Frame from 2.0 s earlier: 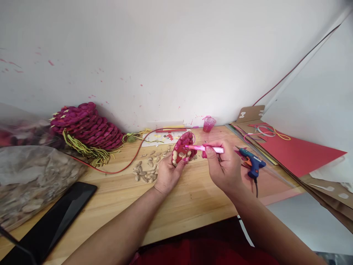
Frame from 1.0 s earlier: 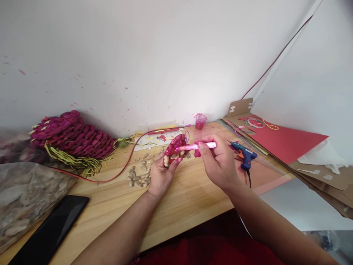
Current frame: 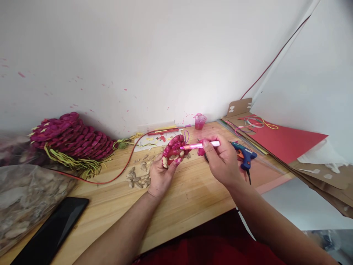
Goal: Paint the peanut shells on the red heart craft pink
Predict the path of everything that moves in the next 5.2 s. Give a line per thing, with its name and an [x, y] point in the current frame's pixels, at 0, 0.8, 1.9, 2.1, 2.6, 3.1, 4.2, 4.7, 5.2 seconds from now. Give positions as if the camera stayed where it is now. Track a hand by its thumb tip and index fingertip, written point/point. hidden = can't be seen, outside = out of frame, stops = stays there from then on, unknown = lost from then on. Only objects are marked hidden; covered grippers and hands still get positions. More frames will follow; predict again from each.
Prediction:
red heart craft with peanut shells: [174, 151] [175, 150] [169, 148] [167, 147] [167, 147] [167, 147] [170, 149] stops
pink and white paintbrush: [200, 146] [198, 146] [207, 138] [216, 111] [203, 115] [202, 114] [196, 148] [192, 150] [193, 147]
left hand: [180, 158]/[180, 157] [179, 159]/[178, 160] [177, 155]/[172, 167] [174, 154]/[170, 166] [176, 154]/[170, 167] [175, 153]/[170, 165] [179, 158]/[177, 171] [180, 158]/[177, 171] [179, 158]/[177, 166]
right hand: [202, 140]/[202, 146] [203, 142]/[201, 147] [211, 132]/[209, 135] [214, 109]/[214, 112] [199, 117]/[204, 117] [200, 114]/[203, 116] [194, 146]/[198, 146] [192, 149]/[196, 148] [193, 145]/[197, 146]

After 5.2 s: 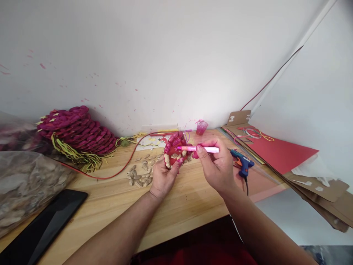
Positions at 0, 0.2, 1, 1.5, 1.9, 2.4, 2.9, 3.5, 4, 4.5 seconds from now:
left hand: [182, 159]/[180, 167] [182, 159]/[180, 164] [182, 159]/[179, 169] [183, 158]/[178, 168] [183, 159]/[181, 161] [182, 159]/[182, 160] [184, 158]/[178, 167] stops

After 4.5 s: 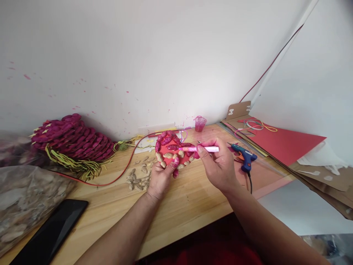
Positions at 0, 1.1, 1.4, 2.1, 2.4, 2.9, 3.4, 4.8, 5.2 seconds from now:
red heart craft with peanut shells: [172, 150] [173, 151] [176, 153] [178, 157] [178, 156] [176, 157] [177, 156] [179, 158] [176, 154]
pink and white paintbrush: [198, 149] [199, 147] [196, 147] [197, 147] [194, 149] [191, 153] [194, 151] [200, 150] [197, 157]
left hand: [178, 160]/[176, 167] [179, 159]/[175, 167] [179, 158]/[171, 167] [179, 159]/[170, 165] [180, 159]/[170, 166] [181, 158]/[171, 165] [180, 159]/[170, 166] [180, 161]/[169, 169] [182, 160]/[175, 166]
right hand: [198, 147]/[201, 149] [198, 145]/[201, 148] [196, 144]/[199, 146] [197, 144]/[199, 146] [194, 147]/[196, 149] [190, 154]/[193, 155] [193, 151]/[195, 152] [198, 150]/[201, 151] [194, 158]/[195, 159]

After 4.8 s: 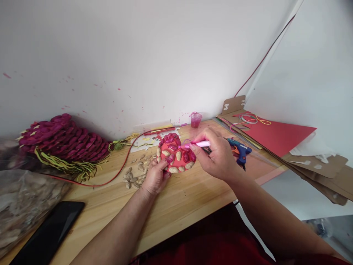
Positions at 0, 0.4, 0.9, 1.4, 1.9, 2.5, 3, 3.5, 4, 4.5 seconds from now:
red heart craft with peanut shells: [175, 154] [171, 151] stops
pink and white paintbrush: [194, 145] [191, 152] [196, 146] [197, 149] [196, 150] [196, 149] [194, 148] [196, 148] stops
left hand: [176, 157]/[166, 166] [178, 156]/[171, 162] [179, 159]/[176, 160] [177, 158]/[175, 159] [177, 158]/[175, 158] [179, 159]/[178, 156] [178, 158]/[175, 165] [178, 157]/[177, 161] stops
right hand: [192, 145]/[195, 146] [189, 153]/[190, 155] [194, 147]/[196, 148] [196, 150]/[199, 150] [195, 151]/[198, 151] [193, 149]/[196, 149] [192, 149]/[195, 150] [194, 148]/[197, 148] stops

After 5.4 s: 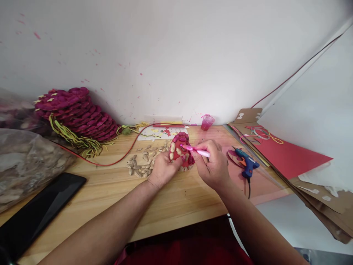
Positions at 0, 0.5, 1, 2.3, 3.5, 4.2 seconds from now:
pink and white paintbrush: [195, 150] [194, 152] [195, 154] [198, 149] [194, 141] [186, 141]
left hand: [186, 158]/[184, 162] [185, 158]/[182, 162] [185, 158]/[183, 160] [184, 159]/[184, 160] [180, 155]/[180, 156] [178, 154]/[177, 158]
right hand: [194, 151]/[194, 151] [193, 154]/[193, 155] [193, 155]/[193, 156] [195, 149]/[197, 151] [192, 141]/[193, 142] [185, 141]/[186, 141]

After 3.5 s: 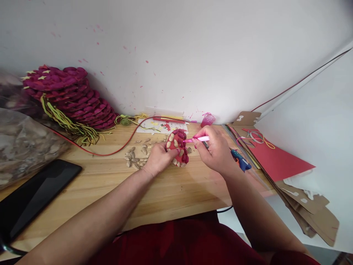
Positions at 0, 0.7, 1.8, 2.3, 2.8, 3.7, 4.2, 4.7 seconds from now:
pink and white paintbrush: [196, 140] [189, 139] [188, 137] [219, 112] [213, 115] [225, 115] [193, 139] [189, 140]
right hand: [195, 140]/[196, 141] [187, 139]/[189, 140] [187, 137]/[188, 137] [215, 111]/[216, 113] [210, 115]/[212, 117] [225, 110]/[223, 114] [192, 138]/[193, 137] [187, 141]/[187, 140]

